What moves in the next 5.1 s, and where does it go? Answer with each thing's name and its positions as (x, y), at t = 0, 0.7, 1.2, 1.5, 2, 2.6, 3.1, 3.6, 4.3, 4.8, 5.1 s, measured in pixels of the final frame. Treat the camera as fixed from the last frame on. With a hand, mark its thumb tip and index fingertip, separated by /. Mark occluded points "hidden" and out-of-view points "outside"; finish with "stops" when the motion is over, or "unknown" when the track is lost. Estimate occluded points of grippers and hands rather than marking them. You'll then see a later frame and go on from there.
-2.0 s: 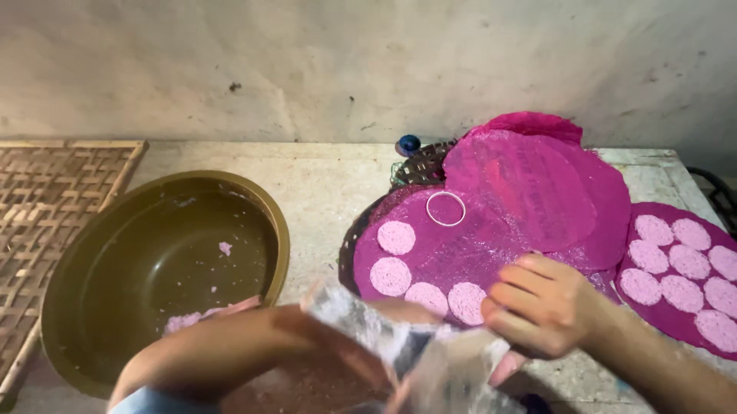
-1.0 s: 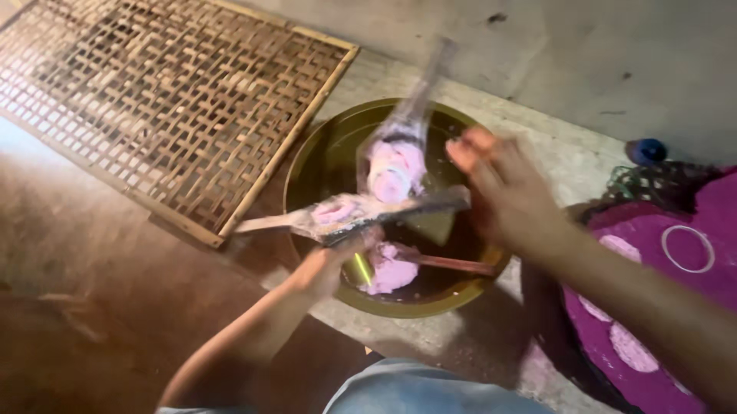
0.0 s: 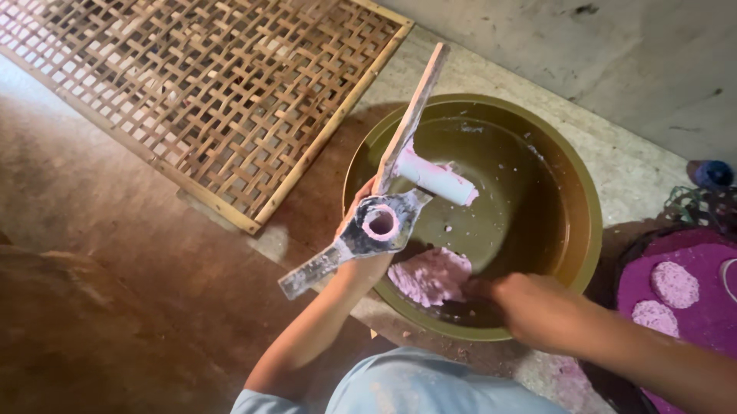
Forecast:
wooden dough press base with brass barrel: (379, 224) (405, 230) (402, 215) (391, 216) (375, 199) (393, 191) (396, 177) (391, 201) outside outside outside
wooden press handle with white plunger: (403, 159) (462, 181) (464, 166) (449, 160) (433, 134) (437, 112) (406, 88) (446, 119) outside outside outside
wooden spatula: (474, 290) (559, 238) (570, 243) (513, 225) (510, 217) (458, 185) (455, 218) (478, 271) stops
round black tray lined with purple sheet: (685, 316) (685, 316) (685, 316) (685, 316) (685, 316) (685, 316) (685, 316) (685, 316) (685, 316) (685, 316) (685, 338)
left hand: (409, 212)/(382, 177) (434, 234)/(439, 199) (436, 236)/(432, 174) (419, 207)/(412, 151) (406, 192)/(403, 157) (364, 142)/(365, 137) (406, 183)/(394, 141) (419, 228)/(422, 200) outside outside (634, 244)/(625, 243)
right hand: (509, 313)/(478, 298) (474, 248)/(472, 239) (478, 247)/(480, 239) (560, 251)/(541, 229) (594, 257)/(564, 223) (482, 222)/(466, 190) (470, 245)/(465, 219) (532, 248)/(514, 228) outside outside outside

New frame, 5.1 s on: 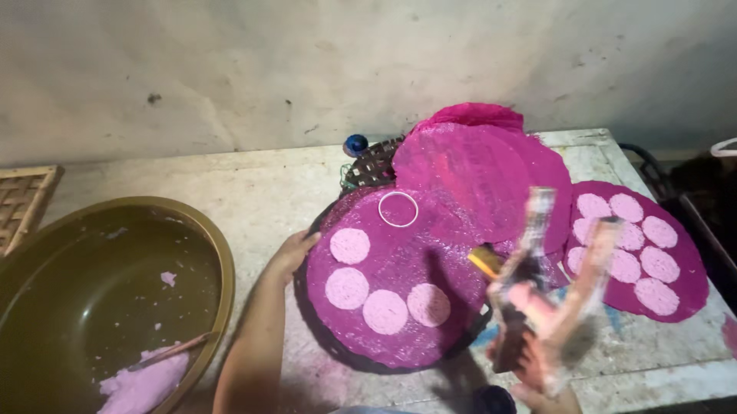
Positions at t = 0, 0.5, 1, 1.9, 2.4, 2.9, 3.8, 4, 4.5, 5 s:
wooden dough press base with brass barrel: (512, 285) (538, 279) (509, 290) (502, 289) (462, 269) (452, 275) (369, 289) (358, 289) (370, 285) (350, 289)
wooden press handle with white plunger: (567, 316) (589, 321) (568, 339) (557, 334) (516, 307) (500, 300) (399, 267) (386, 271) (394, 269) (376, 275)
white ring mold: (398, 208) (398, 208) (398, 208) (398, 208) (360, 285) (372, 301) (356, 297) stops
round black tray lined with purple sheet: (397, 276) (389, 296) (398, 311) (369, 298) (363, 294) stops
left hand: (320, 234)/(325, 234) (294, 324)/(291, 310) (321, 371)/(318, 346) (291, 361)/(267, 338) (363, 312)/(362, 306) (373, 321)/(369, 305) (302, 227)/(317, 215) (286, 222)/(300, 221) (314, 218)/(326, 219) (302, 220)/(312, 223)
right hand: (511, 386)/(519, 319) (522, 385)/(528, 322) (495, 396)/(496, 330) (489, 390)/(490, 327) (466, 376)/(462, 309) (466, 372)/(470, 314) (442, 286)/(435, 308) (431, 294)/(440, 326) (418, 285)/(433, 316) (406, 294)/(415, 329)

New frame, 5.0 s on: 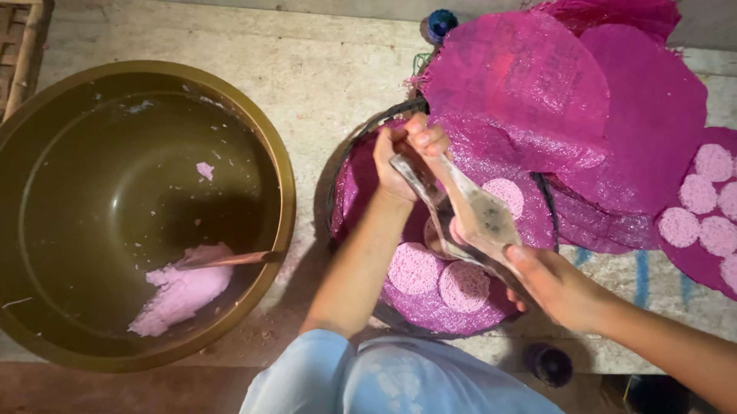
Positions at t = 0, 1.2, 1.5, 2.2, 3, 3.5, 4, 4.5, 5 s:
wooden dough press base with brass barrel: (443, 224) (579, 210) (567, 217) (398, 215) (384, 207) (396, 206) (407, 190) (655, 268) (613, 281)
wooden press handle with white plunger: (481, 216) (643, 243) (630, 243) (424, 187) (405, 188) (413, 184) (436, 189) (695, 280) (651, 283)
white ring mold: (447, 235) (456, 232) (391, 207) (395, 216) (395, 216) (395, 216) (395, 216) (408, 203) (424, 196)
left hand: (396, 127)/(410, 134) (447, 269)/(457, 205) (397, 238)/(388, 164) (298, 127)/(329, 143) (305, 129)/(320, 148) (315, 126)/(332, 145) (338, 137)/(373, 145) (398, 238)/(414, 168) (441, 246)/(477, 170)
right hand: (513, 245)/(506, 281) (659, 306)/(600, 226) (647, 311)/(585, 230) (463, 200)/(469, 241) (433, 203)/(432, 203) (451, 197)/(448, 201) (469, 213)/(456, 217) (704, 337)/(632, 289) (619, 340)/(593, 316)

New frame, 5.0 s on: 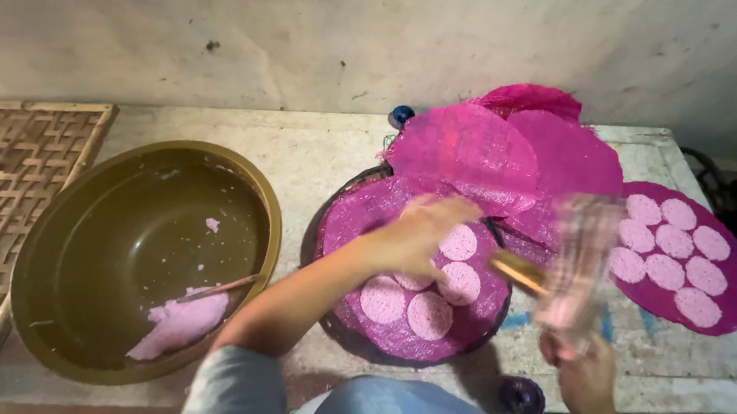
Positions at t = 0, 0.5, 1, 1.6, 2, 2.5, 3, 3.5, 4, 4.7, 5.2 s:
wooden dough press base with brass barrel: (553, 285) (285, 382) outside (39, 317) (30, 325) (50, 344) (63, 329) (54, 308) (46, 308) outside (17, 312)
wooden press handle with white plunger: (582, 282) (300, 401) (137, 338) (28, 244) (25, 256) (52, 272) (57, 263) (69, 228) (81, 240) (27, 227) (50, 248)
wooden spatula: (219, 289) (219, 289) (210, 285) (200, 281) (238, 223) (226, 265) (197, 304) (173, 280) (154, 250) (58, 268) (78, 285)
lump of pink dough: (182, 322) (182, 322) (182, 322) (182, 322) (182, 322) (182, 322) (177, 321) (99, 339) stops
left hand: (410, 266)/(433, 203) (275, 351)/(302, 315) (23, 369)/(68, 346) (68, 295)/(42, 275) (63, 297)/(33, 275) (78, 308)/(44, 287) (86, 297)/(38, 281) (92, 301)/(49, 265) (81, 306)/(63, 260) (34, 280)/(38, 279) (39, 296)/(57, 253)
right hand: (561, 331)/(548, 324) outside/(328, 348) (174, 306)/(159, 287) (216, 281)/(205, 278) (253, 226)/(249, 221) (233, 266)/(237, 270) (206, 315)/(203, 309) (167, 289)/(181, 293) (104, 295)/(103, 285) (96, 267)/(74, 255) (87, 285)/(86, 270)

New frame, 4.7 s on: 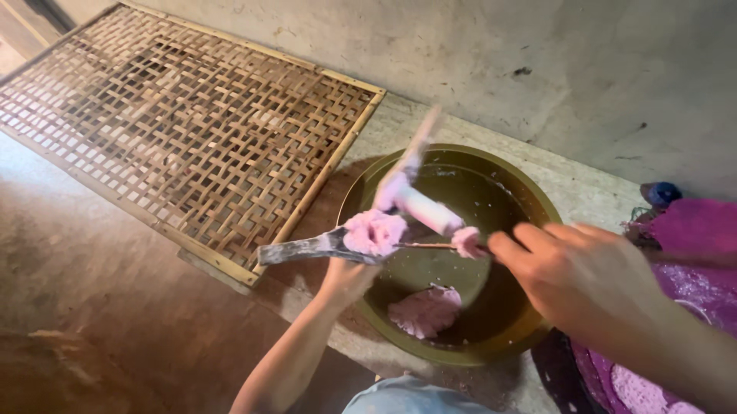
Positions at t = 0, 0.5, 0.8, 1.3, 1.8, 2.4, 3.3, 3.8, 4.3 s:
wooden dough press base with brass barrel: (355, 241) (368, 258) (385, 262) (381, 253) (376, 258) (373, 250) (368, 220) (321, 178) (537, 341)
wooden press handle with white plunger: (401, 190) (410, 214) (437, 217) (444, 212) (436, 210) (419, 191) (377, 143) (330, 120) outside
wooden spatula: (478, 247) (482, 267) (511, 269) (529, 247) (524, 275) (498, 237) (442, 228) (432, 278) (494, 292)
left hand: (390, 236)/(386, 236) (399, 253)/(401, 218) (416, 269)/(420, 236) (404, 252)/(411, 220) (408, 262)/(411, 229) (393, 240)/(384, 195) (383, 222)/(374, 190) (351, 188)/(336, 168) (558, 387)/(586, 343)
right hand: (539, 265)/(507, 243) (513, 275)/(499, 257) (434, 274)/(432, 258) (453, 269)/(446, 257) (453, 280)/(457, 269) (471, 250)/(466, 240) (453, 257)/(445, 235) (458, 298)/(442, 273) outside

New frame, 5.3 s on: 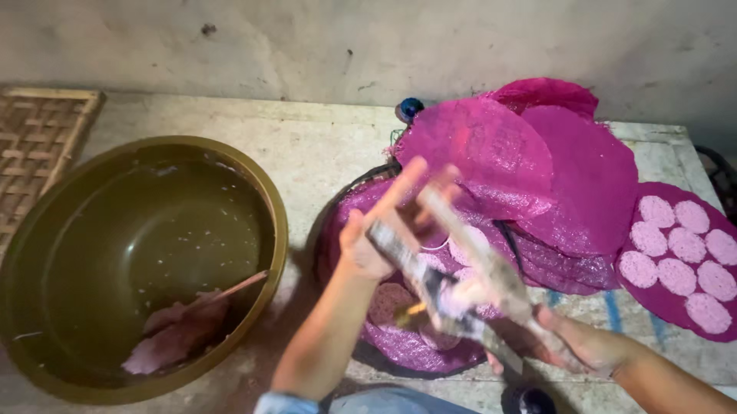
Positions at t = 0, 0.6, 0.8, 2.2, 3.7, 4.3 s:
wooden dough press base with brass barrel: (438, 297) (427, 207) (416, 209) (428, 199) (408, 217) (380, 208)
wooden press handle with white plunger: (493, 276) (459, 194) (446, 198) (454, 191) (435, 200) (396, 190)
left hand: (366, 232)/(424, 177) (365, 141)/(381, 138) (364, 144)/(373, 142) (381, 132)/(391, 133) (356, 144)/(381, 131) (323, 156)/(330, 163)
right hand: (546, 309)/(489, 331) (491, 212)/(487, 246) (475, 212)/(476, 255) (473, 208)/(486, 240) (469, 213)/(462, 247) (417, 193)/(441, 228)

